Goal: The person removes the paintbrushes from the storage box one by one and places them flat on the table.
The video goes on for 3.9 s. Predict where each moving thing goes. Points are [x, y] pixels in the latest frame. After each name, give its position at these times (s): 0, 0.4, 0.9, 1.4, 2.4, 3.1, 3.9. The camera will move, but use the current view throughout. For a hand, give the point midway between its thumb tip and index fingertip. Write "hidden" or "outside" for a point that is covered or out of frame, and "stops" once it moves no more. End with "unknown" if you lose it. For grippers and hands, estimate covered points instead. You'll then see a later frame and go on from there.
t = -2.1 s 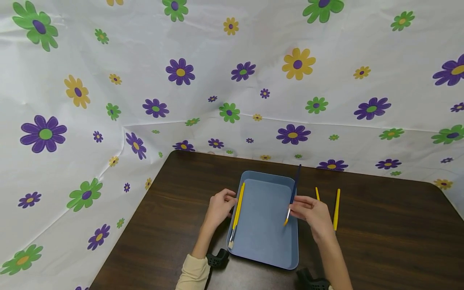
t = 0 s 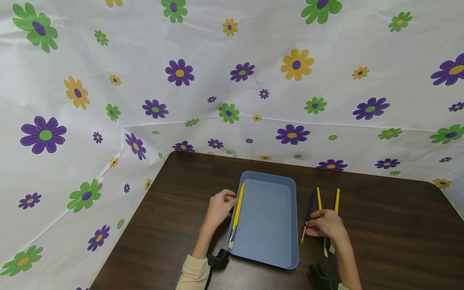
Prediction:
right hand: [313, 221] [312, 223] [314, 221] [312, 219] [303, 208] [282, 207] [269, 212]

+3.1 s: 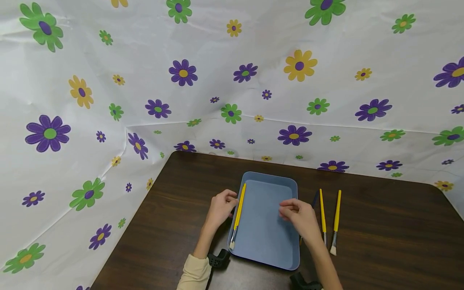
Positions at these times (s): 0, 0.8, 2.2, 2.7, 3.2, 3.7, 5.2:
right hand: [284, 208] [270, 213] [246, 225] [241, 225] stops

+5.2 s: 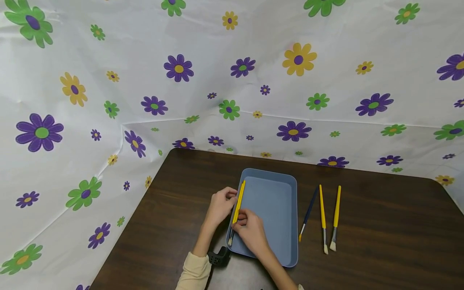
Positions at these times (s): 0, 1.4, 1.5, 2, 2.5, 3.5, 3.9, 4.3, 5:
thin yellow paintbrush: [237, 211] [238, 212] [239, 212] [240, 212] [242, 211] [247, 207] [253, 203] [258, 201] [274, 195]
right hand: [237, 220] [239, 221] [240, 221] [242, 219] [243, 219] [250, 216] [256, 212] [261, 209] [278, 203]

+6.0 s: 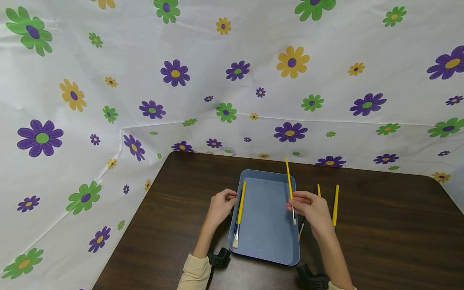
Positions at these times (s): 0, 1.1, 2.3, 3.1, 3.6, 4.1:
thin yellow paintbrush: [291, 191] [315, 190] [336, 198] [340, 207] [343, 214] [342, 217]
right hand: [295, 198] [319, 199] [340, 206] [346, 214] [349, 222] [347, 225]

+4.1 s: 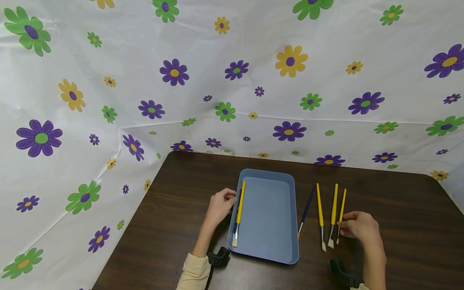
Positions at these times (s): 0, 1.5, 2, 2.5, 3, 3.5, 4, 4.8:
right hand: [346, 223] [348, 221] [348, 218] [346, 215] [341, 209] [325, 204] [311, 204] [290, 207]

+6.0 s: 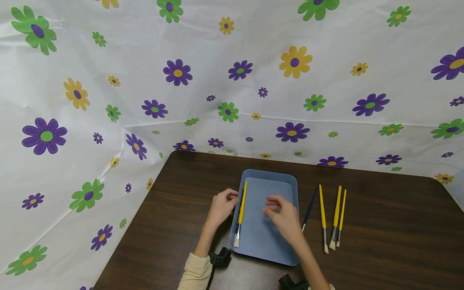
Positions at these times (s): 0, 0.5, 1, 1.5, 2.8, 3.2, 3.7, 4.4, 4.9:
right hand: [268, 206] [255, 212] [248, 217] [246, 218] [242, 221] [240, 222] [238, 224] [240, 224] [245, 219]

